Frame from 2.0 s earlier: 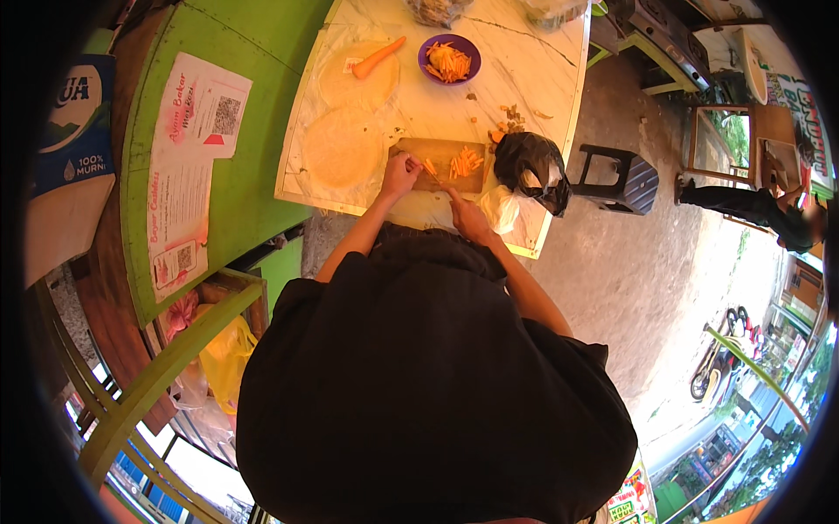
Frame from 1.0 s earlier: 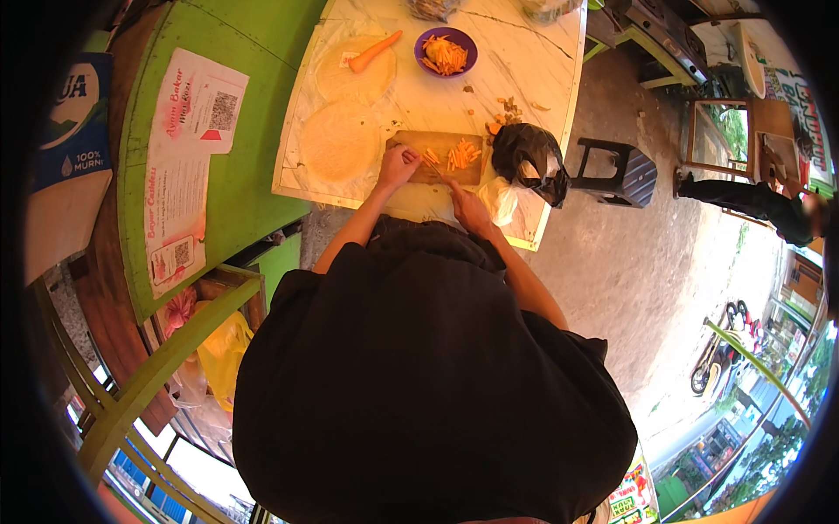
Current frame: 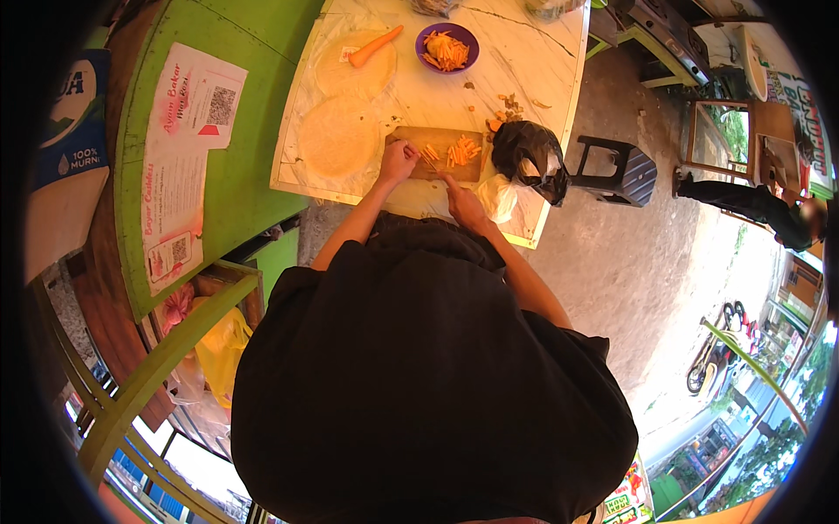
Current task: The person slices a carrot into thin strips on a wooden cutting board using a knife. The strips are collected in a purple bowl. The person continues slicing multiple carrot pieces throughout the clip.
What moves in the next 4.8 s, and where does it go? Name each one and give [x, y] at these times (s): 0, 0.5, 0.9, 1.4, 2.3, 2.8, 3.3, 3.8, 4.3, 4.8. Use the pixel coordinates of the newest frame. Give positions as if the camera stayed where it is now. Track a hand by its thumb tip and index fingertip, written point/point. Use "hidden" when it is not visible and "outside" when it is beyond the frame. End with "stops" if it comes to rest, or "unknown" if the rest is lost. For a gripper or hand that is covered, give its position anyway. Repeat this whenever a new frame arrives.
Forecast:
kitchen knife: [434, 169] [433, 166] [436, 174] [450, 169] [444, 161] [444, 162] [446, 163] [447, 174] stops
left hand: [419, 154]/[415, 154] [419, 154]/[414, 154] [418, 155]/[414, 155] [419, 154]/[415, 152] [427, 149]/[423, 147] [425, 149]/[423, 148] [426, 149]/[424, 146] [425, 151]/[421, 149] [425, 155]/[424, 147] [427, 161]/[437, 147]
right hand: [449, 192]/[441, 171] [449, 193]/[439, 170] [450, 196]/[443, 173] [463, 189]/[457, 168] [457, 184]/[449, 163] [459, 185]/[449, 162] [456, 183]/[450, 161] [457, 193]/[453, 170] [464, 194]/[461, 173] [461, 190]/[455, 169]

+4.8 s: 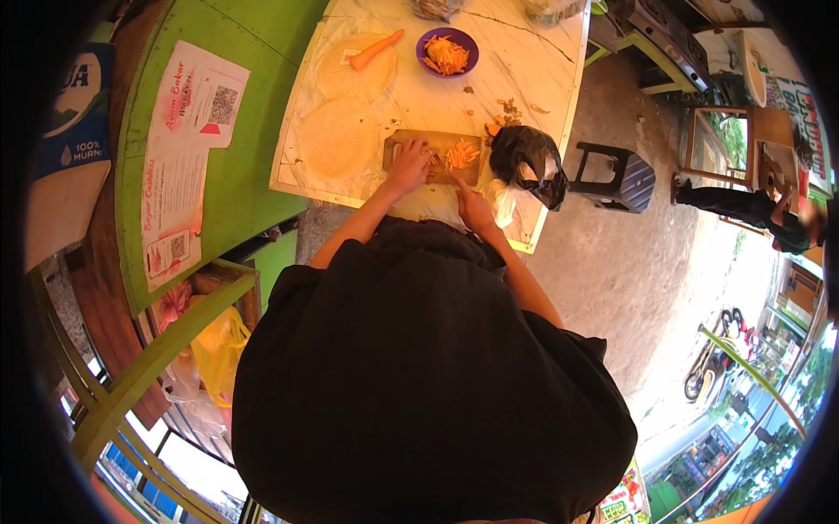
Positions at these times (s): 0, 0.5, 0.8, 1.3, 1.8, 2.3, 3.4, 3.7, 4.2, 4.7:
kitchen knife: [450, 174] [455, 182] [445, 173] [447, 170] [436, 162] [435, 163] [433, 168] [432, 166] [443, 169] [448, 166]
left hand: [426, 164]/[436, 151] [420, 158]/[423, 147] [418, 158]/[416, 152] [417, 152]/[415, 145] [418, 151]/[413, 150] [419, 145]/[413, 142] [420, 151]/[415, 151] [420, 149]/[415, 148] [419, 147]/[417, 147] [428, 156]/[430, 152]
right hand: [459, 194]/[454, 173] [466, 204]/[461, 181] [457, 197]/[451, 175] [455, 193]/[451, 170] [445, 185]/[441, 164] [444, 189]/[439, 164] [436, 195]/[437, 170] [437, 194]/[437, 168] [448, 195]/[446, 173] [454, 193]/[453, 171]

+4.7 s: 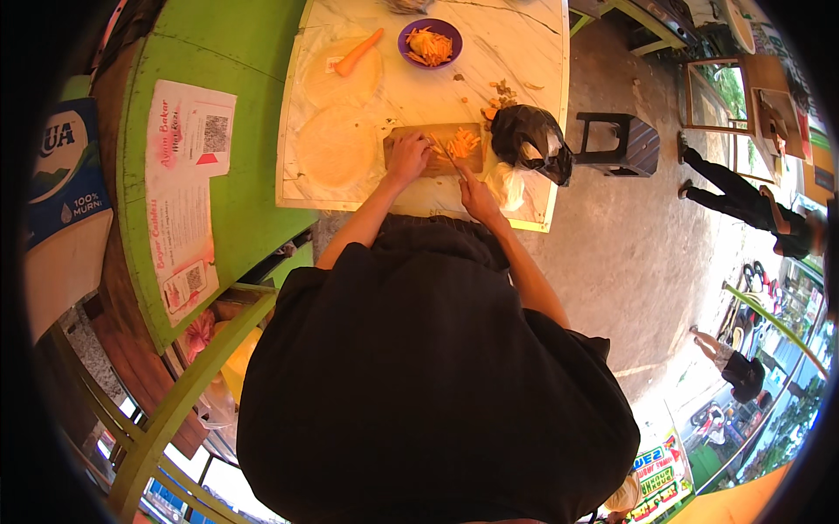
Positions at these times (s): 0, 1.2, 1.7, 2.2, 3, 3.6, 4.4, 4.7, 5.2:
kitchen knife: [451, 157] [448, 160] [445, 161] [445, 162] [460, 152] [481, 160] [432, 168] [428, 164] [450, 159]
left hand: [429, 150]/[430, 145] [432, 145]/[429, 142] [430, 145]/[429, 142] [431, 146]/[429, 143] [418, 138]/[416, 136] [453, 174]/[454, 168] [396, 153]/[396, 151] [395, 159]/[394, 155] [394, 160]/[394, 156]
right hand: [462, 183]/[457, 161] [460, 185]/[455, 161] [456, 188]/[451, 162] [456, 192]/[454, 167] [467, 178]/[467, 152] [482, 185]/[490, 166] [432, 186]/[434, 178] [430, 184]/[434, 175] [447, 179]/[452, 173]

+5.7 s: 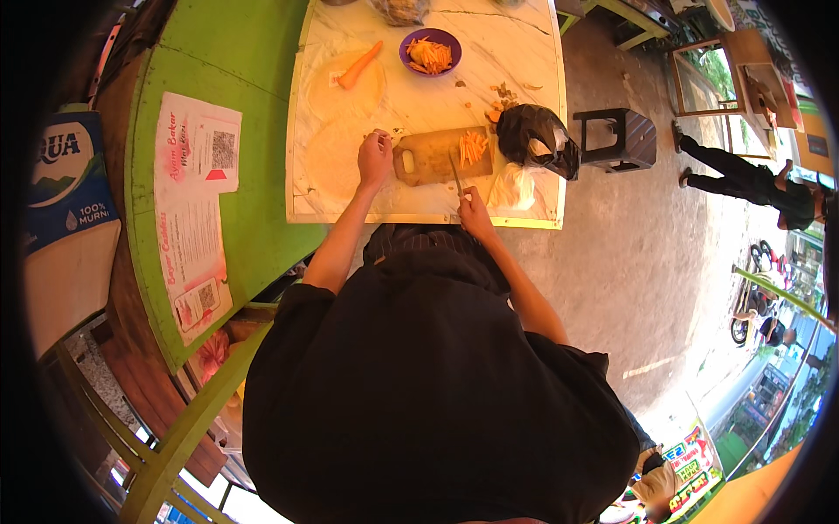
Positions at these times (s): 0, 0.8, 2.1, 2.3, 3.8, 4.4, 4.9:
kitchen knife: [456, 176] [479, 191] [446, 172] [443, 170] [439, 169] [434, 163] [453, 164]
thick peeled carrot: [359, 65] [360, 65] [432, 152] [433, 151] [425, 155] [406, 149] [402, 152]
left hand: [391, 139]/[388, 136] [353, 85]/[345, 78] [421, 168]/[414, 154] [423, 170]/[416, 154] [422, 167]/[415, 154] [408, 154]/[406, 150] [399, 149]/[403, 153]
right hand: [462, 197]/[462, 194] [484, 213]/[486, 223] [451, 180]/[454, 201] [450, 180]/[454, 200] [444, 179]/[453, 193] [444, 177]/[452, 190] [463, 183]/[465, 201]

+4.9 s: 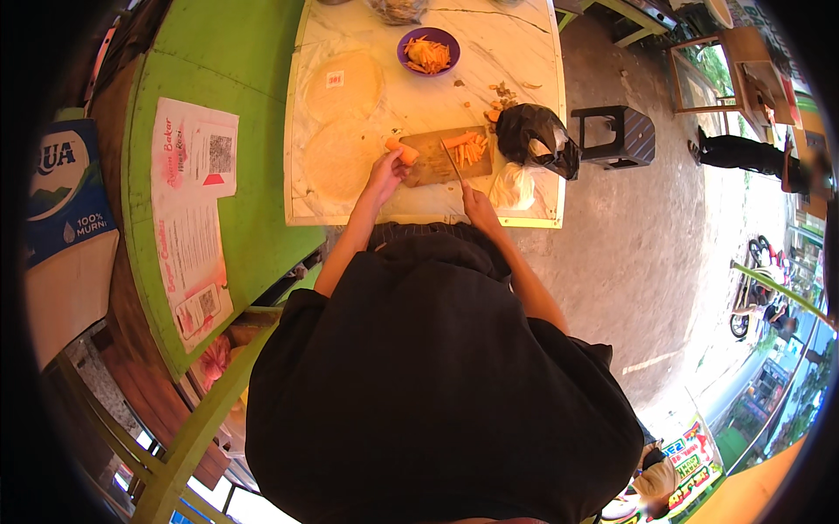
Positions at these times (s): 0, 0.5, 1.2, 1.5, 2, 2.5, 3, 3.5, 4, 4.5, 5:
kitchen knife: [454, 164] [447, 172] [443, 171] [441, 170] [439, 173] [440, 171] [449, 157] [441, 155] [486, 100] [490, 101] [446, 176]
thick peeled carrot: [402, 152] [420, 160] [418, 163] [418, 163] [419, 163] [413, 155] [416, 154] [415, 155] [417, 154] [416, 158] [424, 167]
round carrot end slice: hidden hidden hidden hidden [437, 157] [437, 157] [439, 157] [436, 160] [472, 124] [476, 118] [481, 105]
left hand: [399, 148]/[402, 153] [426, 164]/[418, 149] [425, 168]/[417, 156] [425, 168]/[418, 156] [424, 167]/[417, 154] [415, 159]/[411, 148] [415, 159]/[413, 145] [415, 159]/[414, 144] [416, 158]/[413, 146] [418, 162]/[415, 149] [430, 174]/[420, 161]
right hand: [463, 183]/[465, 200] [458, 184]/[461, 202] [453, 188]/[464, 198] [452, 183]/[463, 199] [446, 184]/[458, 200] [455, 183]/[464, 209] [443, 164]/[453, 159] [435, 164]/[444, 158] [469, 123]/[475, 134] [474, 119]/[470, 123] [452, 182]/[455, 196]

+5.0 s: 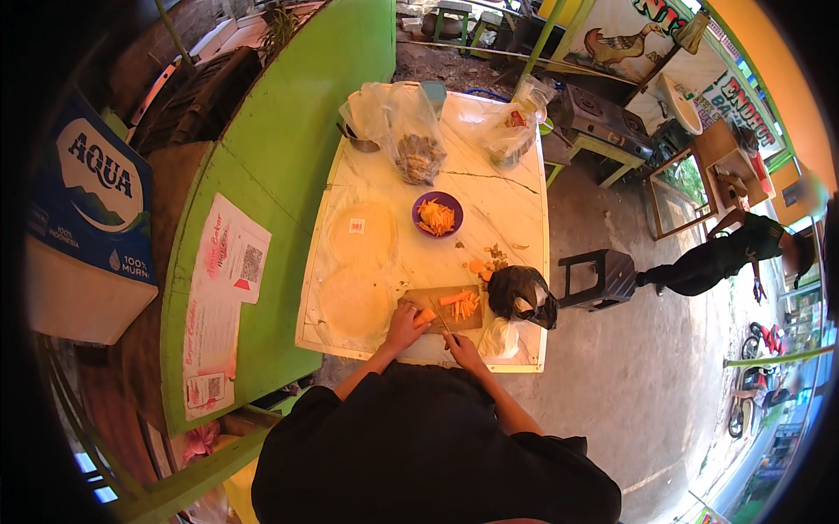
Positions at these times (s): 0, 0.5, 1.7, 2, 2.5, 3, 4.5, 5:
kitchen knife: [442, 326] [442, 331] [447, 316] [443, 319] [457, 320] [448, 316] [433, 310] [431, 306]
thick peeled carrot: [423, 317] [421, 319] [424, 309] [426, 297] [429, 296] [431, 303] stops
left hand: [429, 324]/[420, 311] [423, 325]/[416, 314] [416, 311]/[419, 301] [420, 301]/[415, 288] [429, 297]/[420, 285] [432, 310]/[424, 289] [432, 315]/[420, 301] [431, 312]/[420, 299]
right hand: [447, 332]/[448, 344] [448, 337]/[448, 347] [453, 329]/[454, 324] [451, 332]/[451, 325] [456, 336]/[459, 325] [452, 335]/[452, 316] [443, 329]/[438, 315] [438, 325]/[433, 313]

